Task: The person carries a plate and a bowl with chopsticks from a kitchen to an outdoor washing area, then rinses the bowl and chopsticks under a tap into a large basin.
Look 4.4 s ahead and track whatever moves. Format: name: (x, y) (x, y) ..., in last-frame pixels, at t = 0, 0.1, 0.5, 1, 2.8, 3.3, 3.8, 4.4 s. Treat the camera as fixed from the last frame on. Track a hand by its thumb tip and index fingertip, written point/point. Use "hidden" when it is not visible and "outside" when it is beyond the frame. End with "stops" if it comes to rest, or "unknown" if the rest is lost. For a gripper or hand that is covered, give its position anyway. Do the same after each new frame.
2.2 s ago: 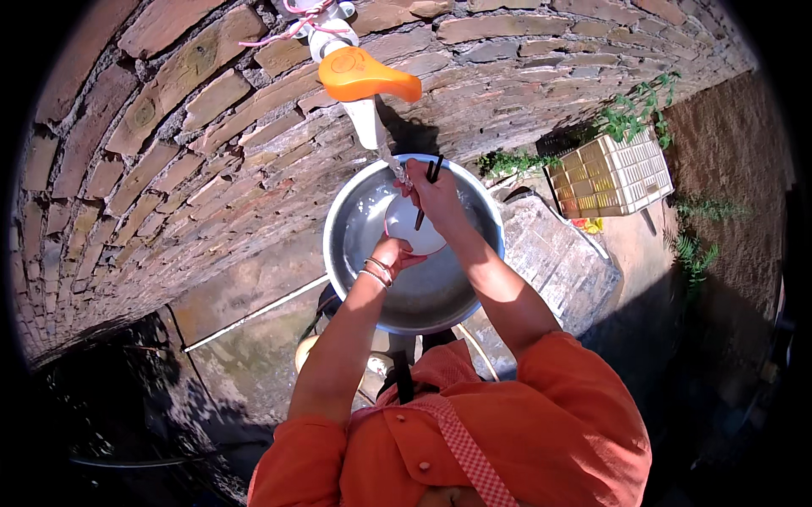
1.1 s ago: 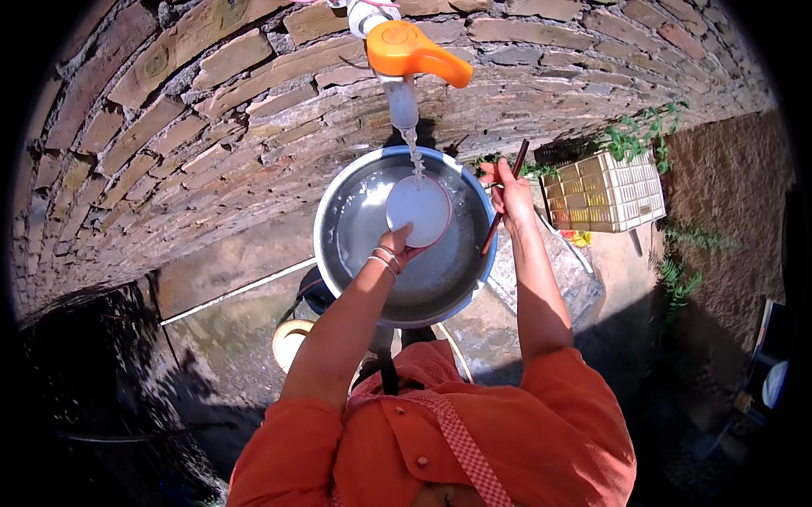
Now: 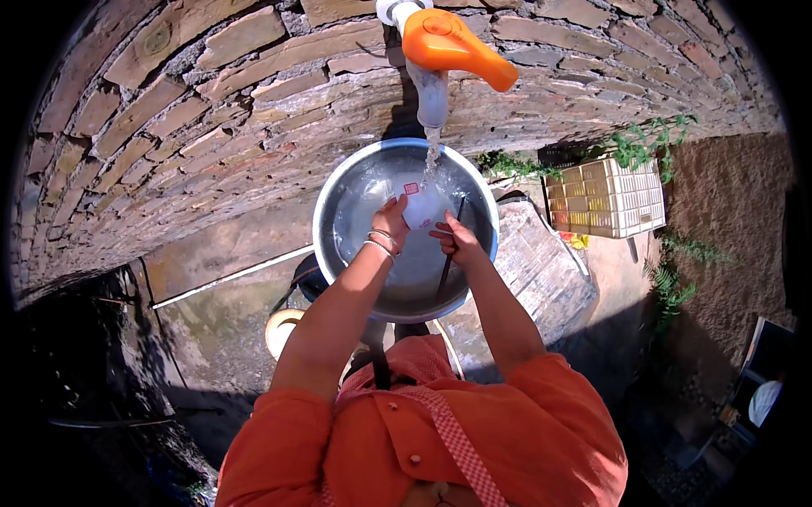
white bowl with red markings: (425, 205) (424, 203) (425, 203) (423, 221) (432, 204) (431, 212) (426, 209) (411, 196)
pair of dark chopsticks: (450, 247) (439, 252) (438, 240) (454, 253) (457, 224) (458, 219) (443, 230) (418, 273)
left hand: (403, 195)/(410, 193) (403, 194)/(410, 191) (399, 200)/(394, 197) (429, 177)/(441, 191) (416, 235)/(416, 198) (416, 238)/(418, 200) (414, 238)/(413, 202) (411, 226)/(392, 198)
right hand: (449, 209)/(437, 224) (448, 209)/(432, 222) (442, 202)/(440, 210) (448, 225)/(448, 235) (411, 204)/(415, 199) (415, 213)/(420, 218) (414, 222)/(417, 220) (419, 216)/(421, 220)

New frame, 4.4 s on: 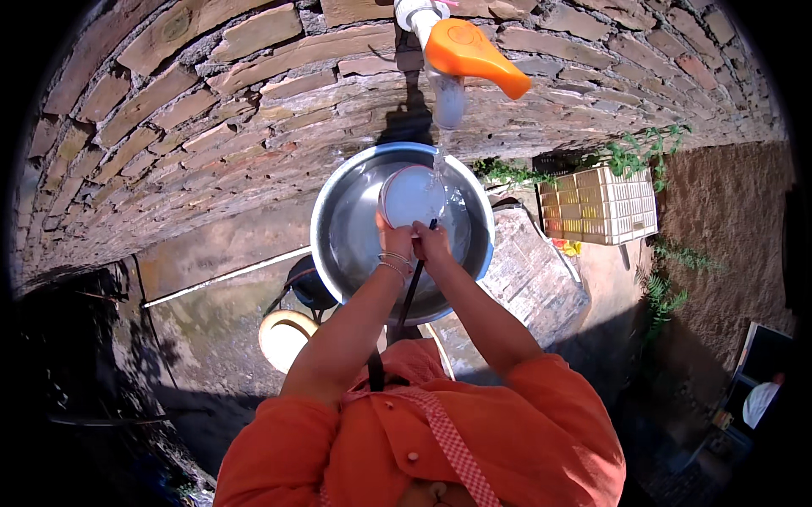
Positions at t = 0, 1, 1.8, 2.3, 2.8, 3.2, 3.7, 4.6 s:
white bowl with red markings: (412, 199) (428, 185) (428, 206) (419, 219) (254, 390) (359, 481) (428, 481) (477, 481)
pair of dark chopsticks: (416, 275) (521, 206) (588, 134) (621, 195) (346, 321) (365, 307) (340, 289) hidden
orange tap handle: (473, 56) (473, 56) (453, 53) (448, 34) (463, 70) (463, 70) hidden hidden
white plate: (287, 343) (287, 343) (287, 343) (287, 343) (287, 343) (307, 321) (300, 323) (294, 446)
left hand: (411, 228)/(394, 200) (414, 209)/(430, 196) (427, 221)/(449, 207) (416, 241)/(440, 224) (266, 402)/(268, 388) (365, 488)/(370, 481) (430, 488)/(436, 480) (483, 483)/(492, 475)
right hand: (420, 219)/(421, 223) (481, 158)/(477, 153) (491, 69)/(477, 7) (470, 34)/(477, 1) (307, 316)/(319, 305) (324, 304)/(335, 291) (310, 297)/(313, 292) (284, 450)/(284, 444)

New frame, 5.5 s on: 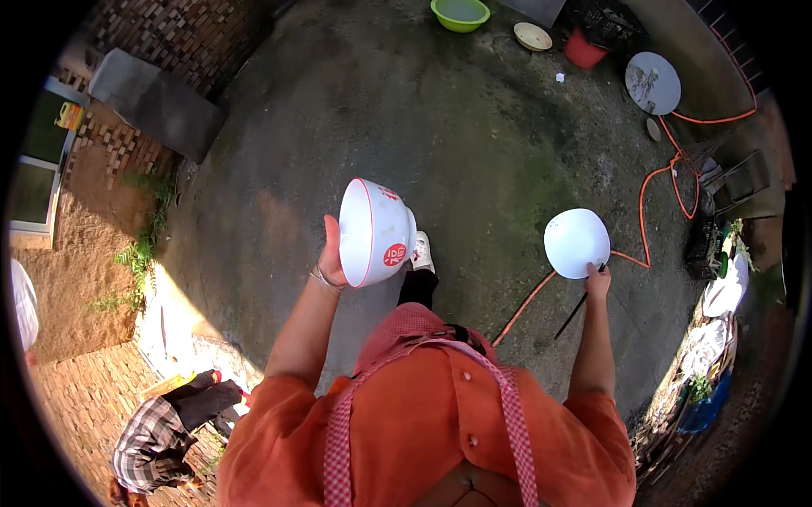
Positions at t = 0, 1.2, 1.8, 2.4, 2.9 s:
white bowl with red markings: (376, 232) (301, 116) (290, 40) (271, 11) outside
pair of dark chopsticks: (580, 303) (464, 5) outside outside hidden
white plate: (577, 243) outside (465, 22) outside outside
left hand: (323, 216)/(380, 207) (289, 112)/(305, 119) (282, 36)/(293, 44) (262, 8)/(272, 15) outside
right hand: (587, 267)/(588, 264) outside (465, 9)/(469, 14) outside outside

